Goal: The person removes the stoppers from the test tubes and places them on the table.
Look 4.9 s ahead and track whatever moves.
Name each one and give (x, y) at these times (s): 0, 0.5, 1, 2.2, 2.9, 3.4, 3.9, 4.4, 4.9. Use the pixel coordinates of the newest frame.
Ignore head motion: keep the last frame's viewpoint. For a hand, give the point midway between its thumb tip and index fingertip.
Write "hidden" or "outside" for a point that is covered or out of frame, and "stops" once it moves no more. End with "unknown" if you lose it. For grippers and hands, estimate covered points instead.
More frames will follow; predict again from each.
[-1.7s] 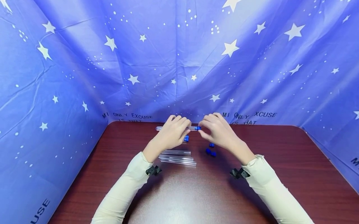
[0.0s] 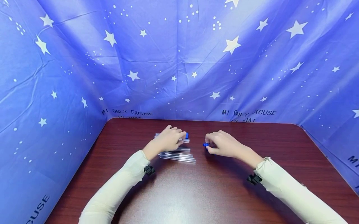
blue stopper: (206, 145) (209, 151) (211, 154) stops
right hand: (214, 147) (216, 152) (218, 155) (218, 155) (217, 155) (216, 154) (216, 154) (216, 153) (207, 143)

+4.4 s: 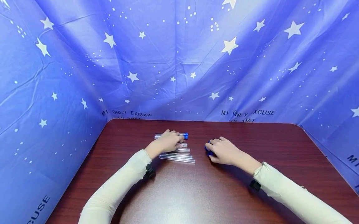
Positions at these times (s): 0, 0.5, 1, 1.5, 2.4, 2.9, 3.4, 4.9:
clear test tube: (171, 138) (171, 138) (171, 138) (171, 137) (171, 140) (171, 141) (171, 139) (178, 124)
blue stopper: (186, 138) (186, 138) (186, 138) (186, 137) (186, 140) (186, 141) (186, 139) (199, 125)
left hand: (186, 146) (184, 137) (181, 136) (181, 138) (181, 141) (182, 143) (182, 141) (196, 127)
right hand: (215, 153) (206, 143) (195, 137) (194, 138) (194, 141) (194, 142) (195, 141) (206, 127)

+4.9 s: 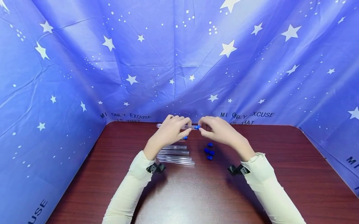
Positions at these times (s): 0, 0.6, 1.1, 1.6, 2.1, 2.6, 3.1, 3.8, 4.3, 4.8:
blue stopper: (198, 128) (200, 129) (200, 129) (200, 132) (200, 134) (199, 135) (199, 134) stops
left hand: (194, 129) (197, 130) (199, 130) (199, 132) (199, 135) (199, 135) (198, 133) (197, 133) (196, 133) (194, 132)
right hand: (205, 129) (205, 131) (206, 132) (205, 134) (206, 137) (205, 137) (206, 137) (205, 135) stops

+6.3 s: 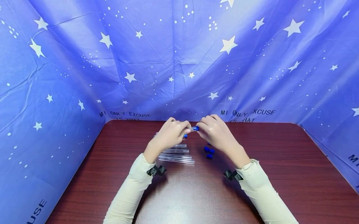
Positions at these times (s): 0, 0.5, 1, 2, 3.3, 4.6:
right hand: (202, 129) (203, 132) (203, 133) (204, 138) (203, 136) (201, 129)

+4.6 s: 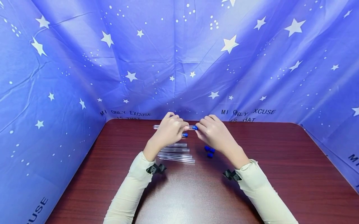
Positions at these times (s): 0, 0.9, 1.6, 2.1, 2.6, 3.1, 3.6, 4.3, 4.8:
blue stopper: (195, 128) (196, 130) (197, 127) (198, 127) (198, 125) (197, 125) (200, 123) (202, 121) (205, 127)
left hand: (193, 127) (193, 130) (194, 128) (194, 128) (195, 125) (194, 124) (193, 124) (191, 129) (185, 134)
right hand: (202, 128) (201, 131) (203, 128) (204, 128) (204, 125) (204, 125) (205, 124) (209, 122) (211, 128)

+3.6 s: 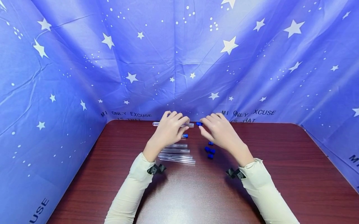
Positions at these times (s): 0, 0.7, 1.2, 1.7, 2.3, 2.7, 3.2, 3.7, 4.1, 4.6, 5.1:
clear test tube: (173, 124) (173, 129) (170, 134) (171, 137) (171, 139) (171, 140) (171, 142) stops
blue stopper: (200, 124) (203, 121) (205, 128) (208, 135) (210, 142) (211, 142) (211, 144) (211, 145) (209, 142) stops
left hand: (193, 125) (191, 130) (185, 135) (185, 138) (186, 138) (186, 139) (185, 142) stops
right hand: (205, 125) (209, 123) (212, 129) (216, 137) (217, 143) (218, 145) (218, 146) stops

